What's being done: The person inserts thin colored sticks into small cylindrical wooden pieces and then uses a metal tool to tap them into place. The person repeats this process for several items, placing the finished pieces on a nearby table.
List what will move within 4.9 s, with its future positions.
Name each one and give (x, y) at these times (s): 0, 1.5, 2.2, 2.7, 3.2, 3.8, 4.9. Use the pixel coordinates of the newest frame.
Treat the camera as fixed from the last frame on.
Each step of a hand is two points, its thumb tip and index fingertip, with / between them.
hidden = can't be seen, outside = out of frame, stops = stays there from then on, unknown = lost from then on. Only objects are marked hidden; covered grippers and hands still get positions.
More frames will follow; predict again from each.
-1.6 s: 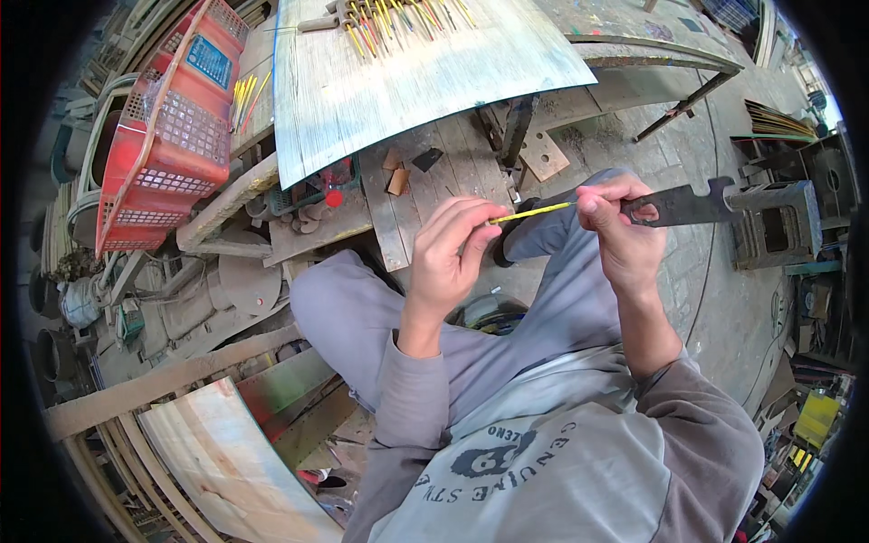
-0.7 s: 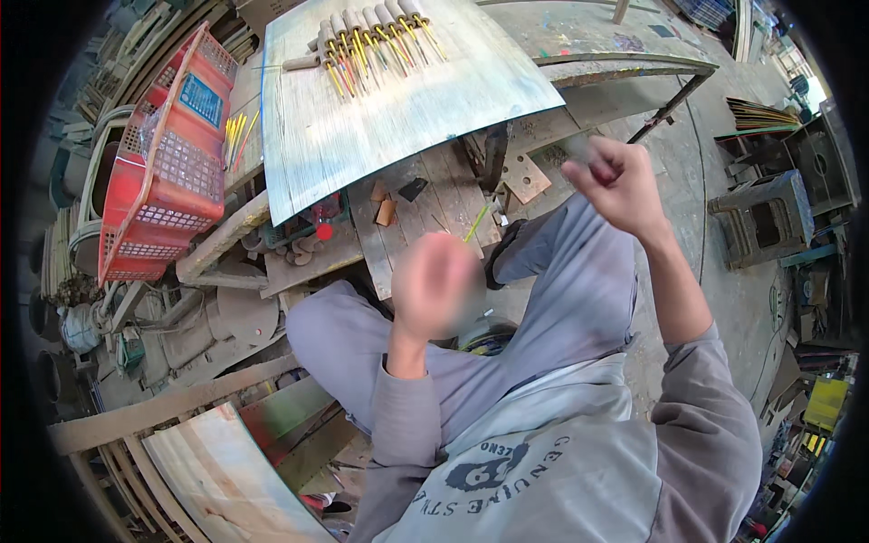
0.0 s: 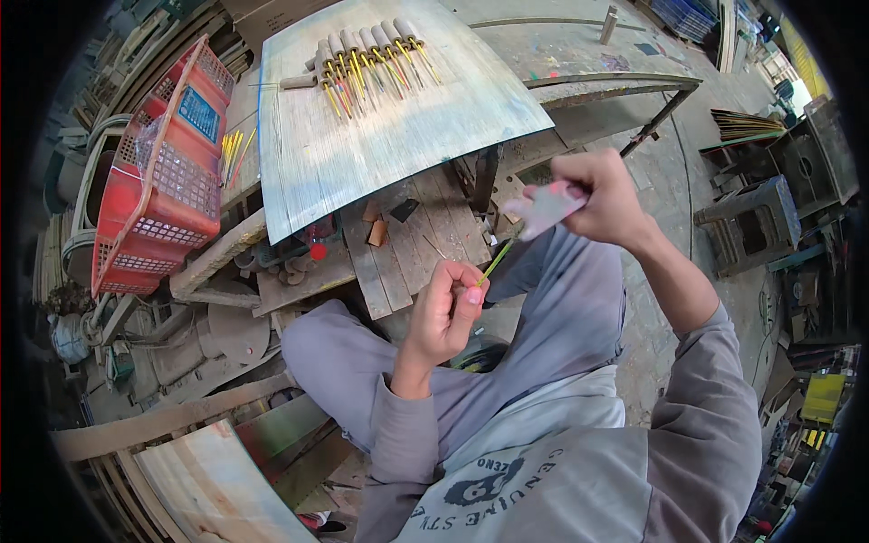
flat metal wrench: (546, 209) (585, 144) (594, 146) (575, 136) (518, 189) (513, 192) (525, 43)
wooden cylinder with yellow stick: (479, 282) (476, 279) (459, 267) (440, 267) (442, 274) (437, 278) (431, 286)
left hand: (477, 289)/(469, 289) (492, 295)/(474, 277) (471, 272)/(463, 257) (450, 266)/(441, 257) (453, 275)/(444, 265) (453, 281)/(441, 268) (444, 283)/(437, 271)
right hand: (556, 188)/(570, 186) (521, 204)/(517, 201) (540, 182)/(538, 193) (587, 163)/(561, 174) (573, 199)/(563, 203) (583, 210)/(561, 197) (495, 283)/(497, 271)

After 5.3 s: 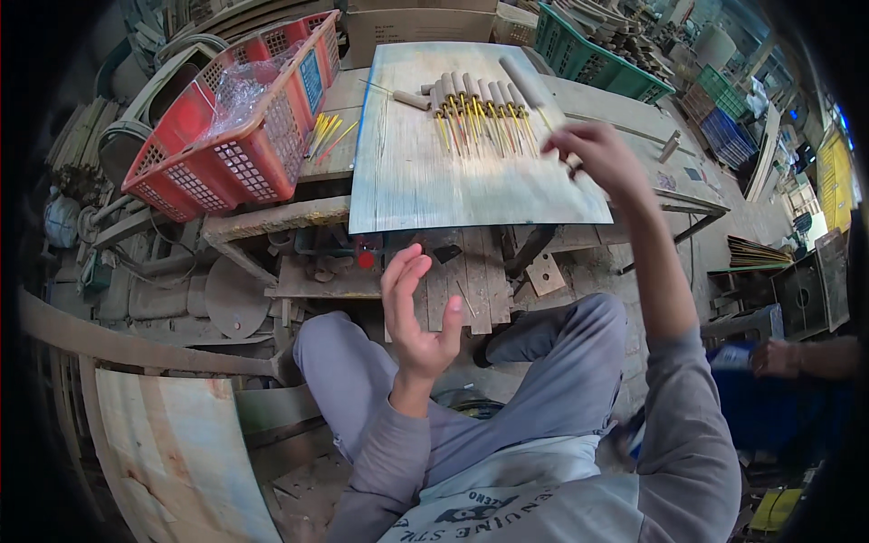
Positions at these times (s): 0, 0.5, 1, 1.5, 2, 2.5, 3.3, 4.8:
wooden cylinder with yellow stick: (527, 91) (492, 90) (521, 105) stops
small wooden cylinder: (668, 148) (668, 148) (676, 146) (683, 144) (487, 297) (379, 293) (381, 289) hidden
left hand: (455, 295)/(427, 260) (448, 292)/(442, 276) (436, 288)/(426, 259) (472, 286)/(466, 256) (452, 273)/(484, 262) (363, 281)/(387, 299) (365, 279)/(388, 296) (373, 268)/(395, 287)
right hand: (554, 136)/(548, 151) (495, 102)/(504, 112) (646, 93)/(643, 95) (680, 135)/(687, 132) (502, 286)/(497, 273) (368, 111)/(358, 108) (371, 102)/(361, 103) (381, 67)/(378, 68)

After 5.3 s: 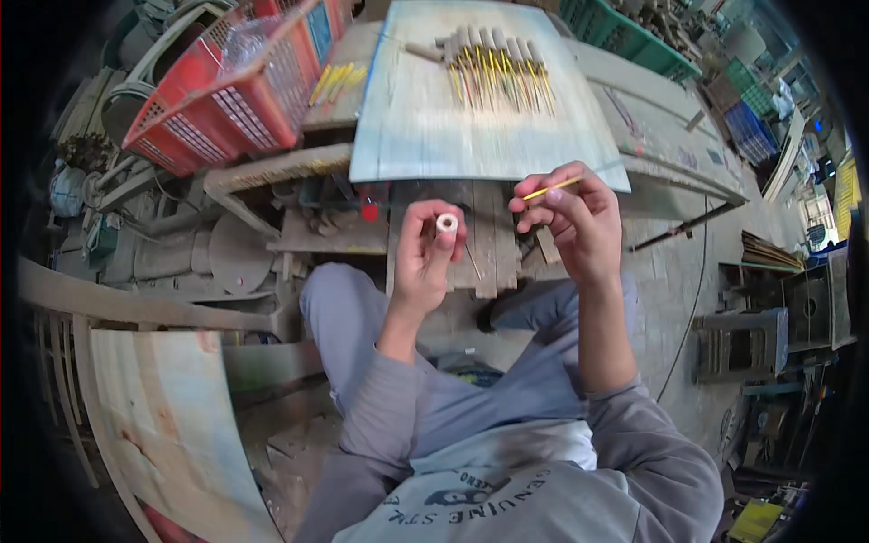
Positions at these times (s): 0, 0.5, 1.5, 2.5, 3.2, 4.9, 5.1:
small wooden cylinder: (445, 224) (486, 243) (480, 255) (475, 263) (451, 263) (459, 268) (460, 267)
thin yellow and blue stick: (551, 187) (569, 228) (548, 269) (537, 269) (521, 251) (453, 275) (448, 284)
left hand: (450, 234)/(451, 213) (499, 259)/(484, 231) (485, 269)/(485, 245) (484, 272)/(480, 251) (475, 265)/(468, 254) (459, 275)/(456, 265) (460, 274)/(457, 267)
right hand: (550, 188)/(546, 183) (537, 234)/(537, 225) (508, 264)/(515, 253) (508, 267)/(512, 256) (491, 259)/(492, 254) (540, 222)/(531, 225) (544, 221)/(533, 227)

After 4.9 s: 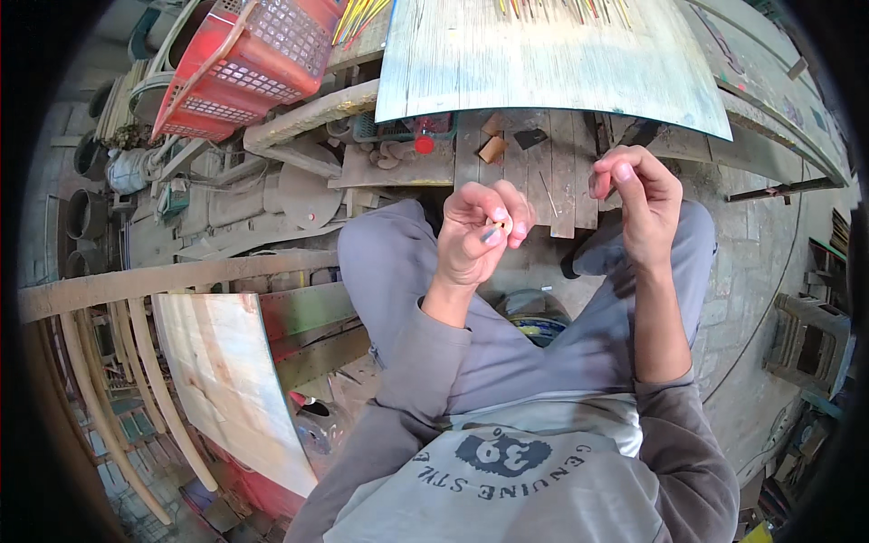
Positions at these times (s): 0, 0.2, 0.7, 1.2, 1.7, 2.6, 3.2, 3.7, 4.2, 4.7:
flat metal wrench: (718, 39) (718, 39) (718, 39) (718, 39) (718, 39) (718, 39) (718, 39) (718, 39) (718, 39) (757, 45)
small wooden cylinder: (498, 224) (499, 223) (530, 223) (542, 214) (547, 214) (546, 215) (537, 215) (530, 209) (515, 196) (474, 190)
thin yellow and blue stick: (490, 233) (483, 245) (606, 248) (605, 254) (611, 244) (609, 248) (602, 245) (590, 232) (557, 203) (535, 175)
left hand: (498, 234)/(495, 220) (499, 233)/(496, 223) (554, 246)/(543, 213) (556, 236)/(557, 204) (555, 233)/(560, 203) (553, 235)/(559, 205) (558, 233)/(553, 216) (548, 223)/(548, 214) (536, 207)/(533, 195) (498, 193)/(496, 183)
right hand: (610, 167)/(599, 169) (615, 166)/(602, 171) (570, 252)/(577, 231) (586, 246)/(585, 230) (587, 243)/(592, 222) (585, 245)/(590, 226) (574, 237)/(585, 226) (652, 262)/(654, 174) (744, 55)/(751, 63) (751, 68)/(751, 66)

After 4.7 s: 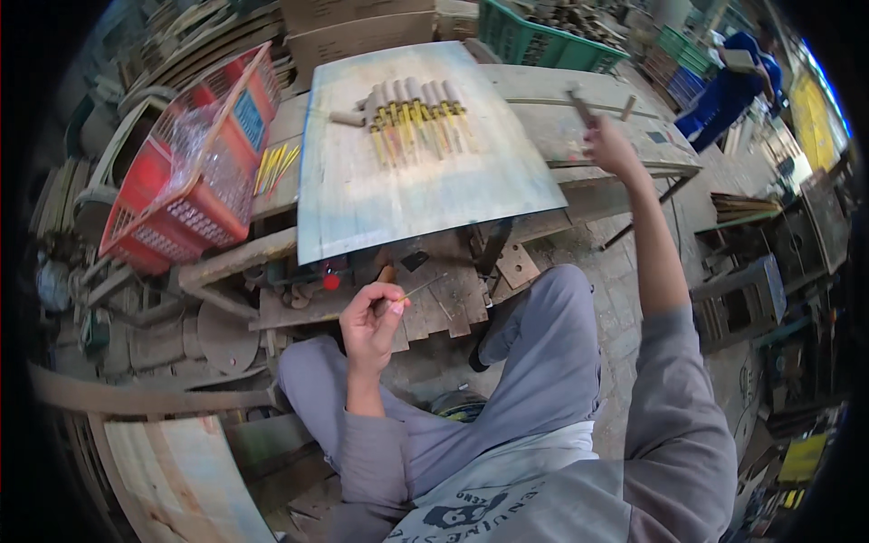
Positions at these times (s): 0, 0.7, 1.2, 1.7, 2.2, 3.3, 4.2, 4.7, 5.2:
flat metal wrench: (584, 113) (629, 220) (630, 226) (633, 230) (553, 230) (589, 178) (567, 221) (560, 227) (531, 248)
small wooden cylinder: (382, 307) (393, 300) (395, 300) (395, 306) (424, 310) (402, 320) (403, 330) stops
thin yellow and blue stick: (424, 285) (438, 274) (442, 280) (446, 285) (459, 282) (447, 272) (454, 287) stops
left hand: (399, 305)/(396, 298) (410, 296)/(407, 290) (413, 297)/(409, 291) (414, 301)/(413, 296) (440, 301)/(435, 289) (424, 306)/(427, 301) (425, 312)/(429, 309) stops
right hand: (582, 135)/(583, 133) (550, 225)/(569, 253) (558, 224)/(574, 247) (550, 236)/(564, 251) (483, 252)/(480, 252) (602, 217)/(576, 223) (521, 213)/(557, 236) (513, 227)/(558, 250) (523, 240)/(557, 240)

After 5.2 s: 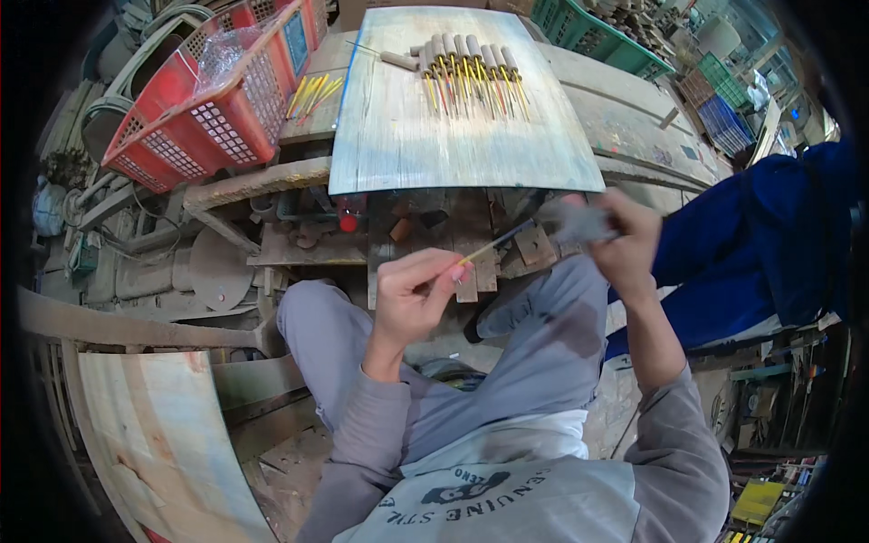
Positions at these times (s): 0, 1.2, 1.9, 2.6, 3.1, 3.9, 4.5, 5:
flat metal wrench: (576, 221) (586, 109) stops
small wooden cylinder: (428, 284) (476, 84) (505, 58) stops
thin yellow and blue stick: (496, 242) (536, 97) (517, 95) (518, 95) (518, 95) (518, 95) hidden hidden
small wooden cylinder: (668, 118) (668, 118) (668, 118) (667, 115) (667, 114) (359, 254) (337, 262) (335, 260)
left hand: (456, 267)/(463, 264) (430, 245)/(387, 200) (429, 250)/(416, 217) (418, 241)/(422, 226) (424, 239)/(428, 228) (321, 242)/(379, 263) (324, 246)/(349, 275) (326, 244)/(348, 274)
right hand: (570, 212)/(601, 220) (570, 114)/(568, 131) (494, 72)/(501, 78) (665, 104)/(679, 95) (670, 106)/(672, 107) (361, 189)/(352, 191) (334, 89)/(323, 91) (335, 85)/(325, 84)

